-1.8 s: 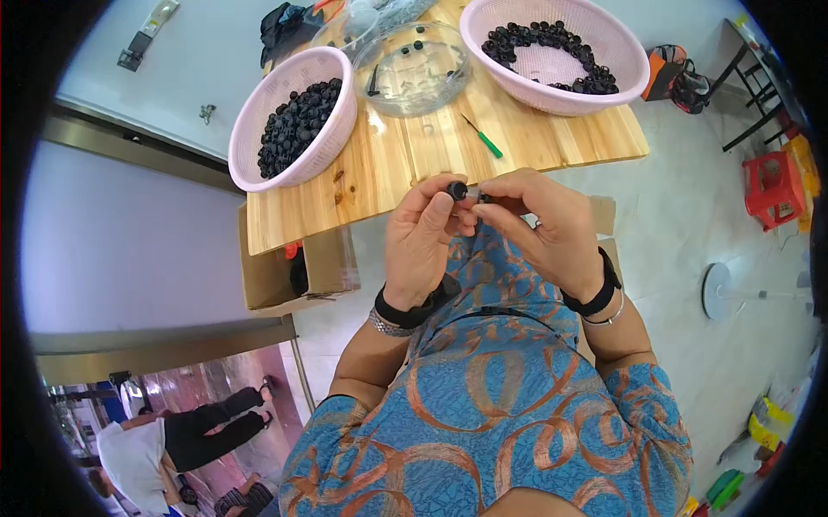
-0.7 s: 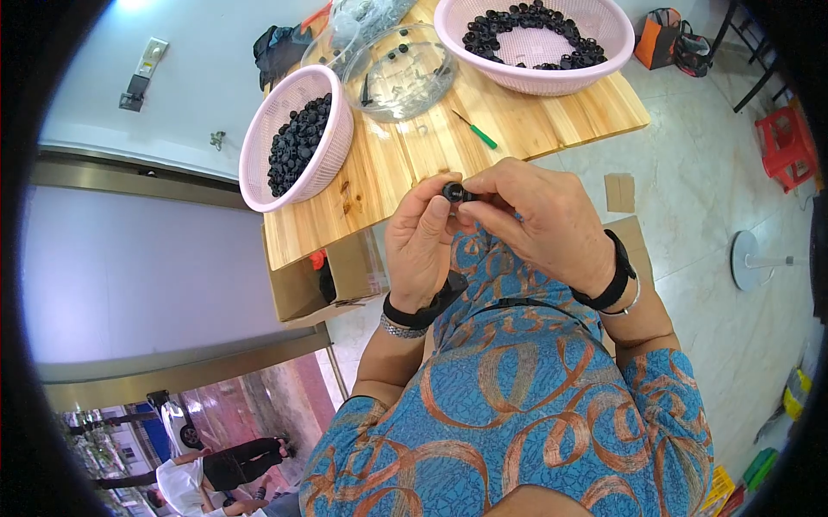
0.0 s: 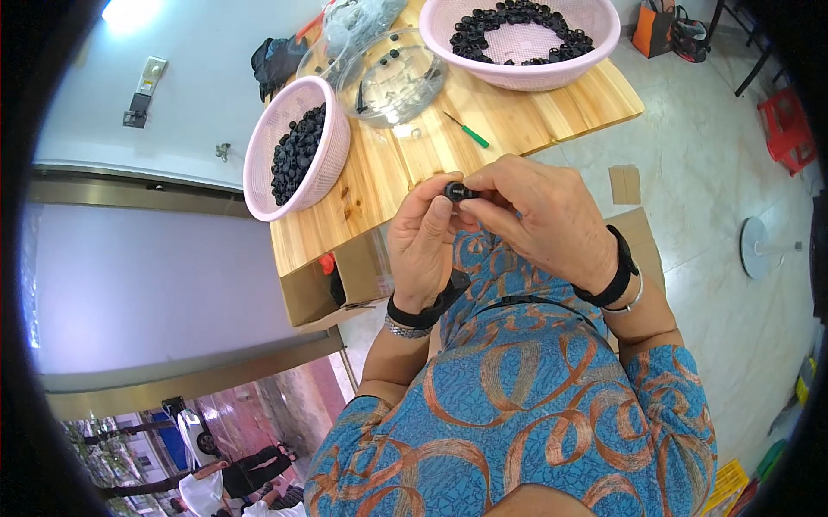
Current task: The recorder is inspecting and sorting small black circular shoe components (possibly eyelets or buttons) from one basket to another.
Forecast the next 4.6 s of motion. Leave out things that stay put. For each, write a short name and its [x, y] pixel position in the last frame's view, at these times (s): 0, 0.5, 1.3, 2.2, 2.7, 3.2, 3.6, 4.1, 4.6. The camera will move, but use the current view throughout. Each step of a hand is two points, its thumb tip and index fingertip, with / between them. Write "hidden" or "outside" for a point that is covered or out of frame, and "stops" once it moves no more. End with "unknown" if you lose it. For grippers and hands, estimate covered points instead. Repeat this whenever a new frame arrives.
black round plastic cap: [453, 191] [460, 190] [462, 189] [475, 191] [474, 189] [471, 187] [468, 186] [466, 190] [478, 213]
small black plastic insert: [468, 194] [475, 193] [478, 191] [488, 194] [482, 192] [479, 189] [472, 189] [476, 190] hidden
left hand: [439, 200]/[451, 174] [446, 200]/[458, 173] [447, 201]/[459, 175] [465, 204]/[469, 180] [472, 204]/[472, 181] [466, 202]/[467, 179] [467, 200]/[466, 179] [462, 203]/[465, 179] [465, 214]/[480, 199]
right hand: [478, 205]/[488, 189] [487, 204]/[493, 189] [490, 201]/[496, 190] [503, 203]/[496, 183] [495, 201]/[494, 184] [491, 196]/[489, 184] [487, 193]/[479, 178] [486, 198]/[487, 179] [489, 231]/[471, 198]

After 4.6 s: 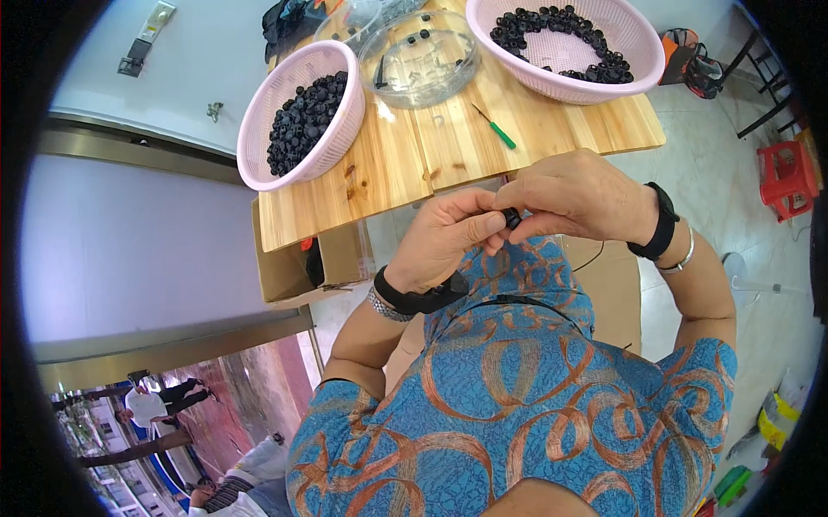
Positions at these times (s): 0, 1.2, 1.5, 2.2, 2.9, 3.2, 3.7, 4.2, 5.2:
black round plastic cap: [511, 218] [497, 206] [484, 198] [491, 208] [484, 209] [481, 202] [475, 204] [461, 203] [495, 211]
left hand: [495, 216]/[509, 202] [473, 200]/[504, 207] [459, 189]/[497, 200] [467, 193]/[495, 226] [468, 210]/[493, 231] [450, 199]/[487, 232] [460, 203]/[489, 201] [436, 201]/[473, 205] [497, 226]/[492, 196]
right hand: [524, 239]/[511, 203] [505, 231]/[499, 206] [496, 216]/[482, 198] [493, 227]/[486, 199] [498, 215]/[477, 199] [497, 213]/[476, 196] [486, 219]/[470, 191] [473, 210]/[470, 197] [512, 190]/[471, 206]

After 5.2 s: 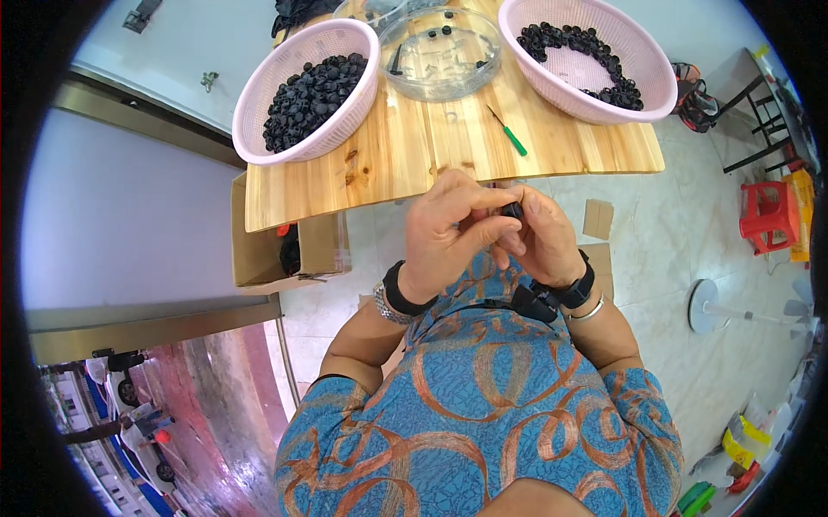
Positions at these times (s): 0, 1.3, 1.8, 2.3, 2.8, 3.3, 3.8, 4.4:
small black plastic insert: hidden hidden hidden hidden hidden hidden [413, 230] [394, 186]
left hand: [511, 226]/[511, 197] [314, 108]/[318, 79] outside [380, 23]/[381, 24] [381, 19]/[378, 18] [383, 11]/[396, 5] [407, 234]/[416, 223] [392, 194]/[394, 179]
right hand: [532, 193]/[486, 204] [506, 201]/[515, 216] [511, 198]/[527, 210] [538, 180]/[555, 189] [543, 183]/[560, 191] [492, 59]/[503, 56] [428, 82]/[428, 75] [414, 53]/[419, 52]

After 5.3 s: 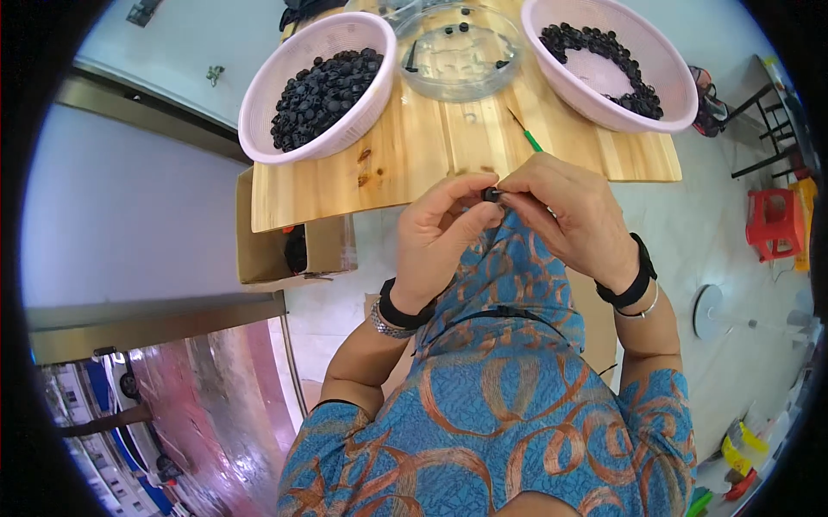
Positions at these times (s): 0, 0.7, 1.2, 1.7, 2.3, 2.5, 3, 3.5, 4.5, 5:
small black plastic insert: [490, 194] [512, 203] [514, 209] [523, 184] [530, 218] [527, 225] [494, 192] [500, 178] [524, 247] [545, 251]
black round plastic cap: hidden hidden hidden hidden hidden hidden [590, 57] [514, 186] [519, 263] [504, 252]
left hand: [494, 211]/[492, 183] [513, 220]/[509, 193] [514, 225]/[514, 199] [505, 185]/[520, 171] [516, 216]/[528, 209] [514, 222]/[525, 214] [481, 193]/[490, 178] [486, 184]/[501, 165] [500, 254]/[516, 235] [495, 262]/[501, 233]
right hand: [514, 201]/[518, 193] [549, 224]/[547, 208] [544, 231]/[548, 220] [577, 192]/[580, 171] [638, 70]/[640, 70] [622, 66]/[619, 53] [599, 63]/[599, 67] [532, 196]/[523, 175] [529, 262]/[521, 245] [550, 260]/[548, 236]

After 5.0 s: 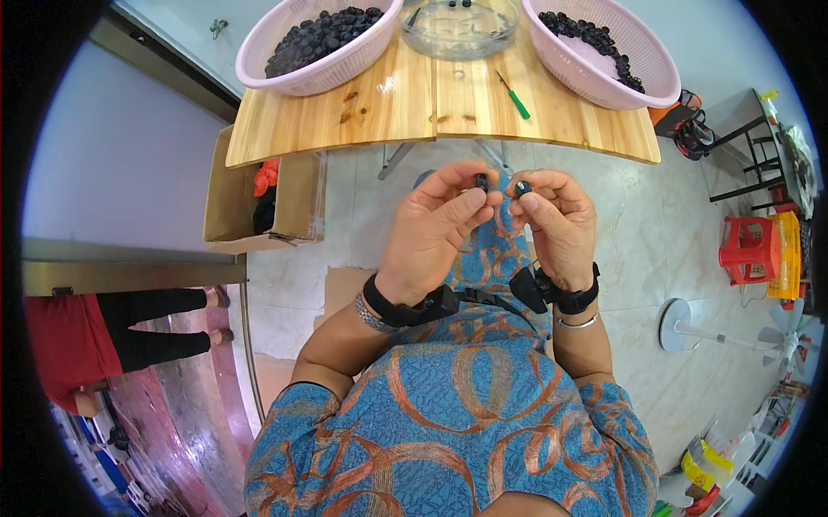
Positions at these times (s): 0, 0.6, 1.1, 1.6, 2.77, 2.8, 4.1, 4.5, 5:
small black plastic insert: [523, 189] [535, 188] [513, 181] [492, 176] [499, 182] [498, 182] [500, 213] hidden hidden
black round plastic cap: [481, 184] [496, 181] [484, 174] [468, 171] [480, 180] [479, 180] [493, 208] [498, 229] [501, 210]
left hand: [471, 192]/[479, 166] [488, 194]/[493, 165] [477, 186]/[481, 159] [455, 180]/[467, 157] [472, 193]/[475, 167] [472, 193]/[475, 167] [480, 214]/[491, 198] [482, 225]/[494, 218] [476, 195]/[504, 202]
right hand: [528, 198]/[527, 174] [538, 196]/[535, 176] [515, 194]/[517, 169] [494, 195]/[507, 173] [504, 200]/[514, 181] [504, 200]/[514, 181] [508, 226]/[502, 188] [506, 245]/[506, 216] [503, 232]/[504, 204]

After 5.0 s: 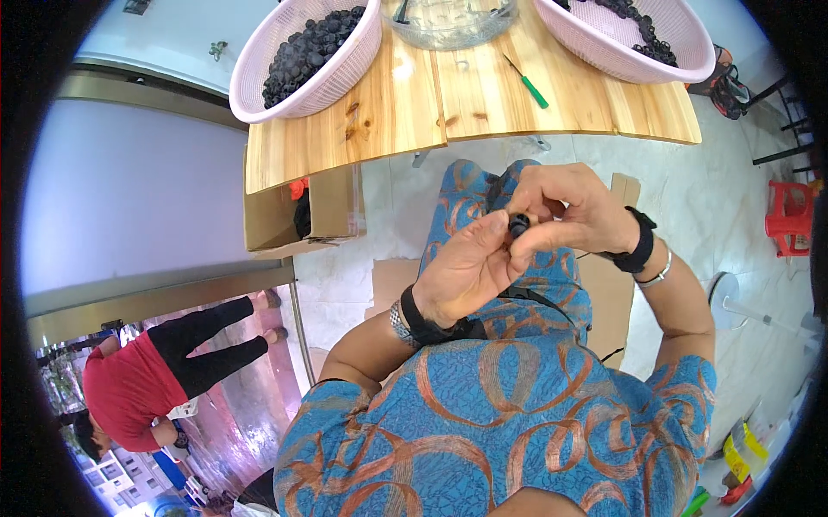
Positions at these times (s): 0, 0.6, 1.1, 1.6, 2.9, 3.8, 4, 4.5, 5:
black round plastic cap: [519, 225] [504, 213] [497, 206] [497, 204] [497, 205] [494, 201] [498, 205] [500, 207] [503, 217]
left hand: [492, 209]/[524, 213] [485, 215]/[507, 195] [485, 221]/[490, 190] [486, 219]/[492, 189] [489, 221]/[493, 192] [482, 213]/[492, 186] [488, 219]/[495, 189] [490, 221]/[498, 192] [496, 228]/[502, 204]
right hand: [521, 254]/[522, 220] [513, 237]/[516, 200] [516, 225]/[517, 201] [525, 224]/[527, 200] [520, 220]/[526, 200] [522, 222]/[534, 203] [522, 223]/[533, 207] [523, 226]/[536, 211] [526, 234]/[534, 219]

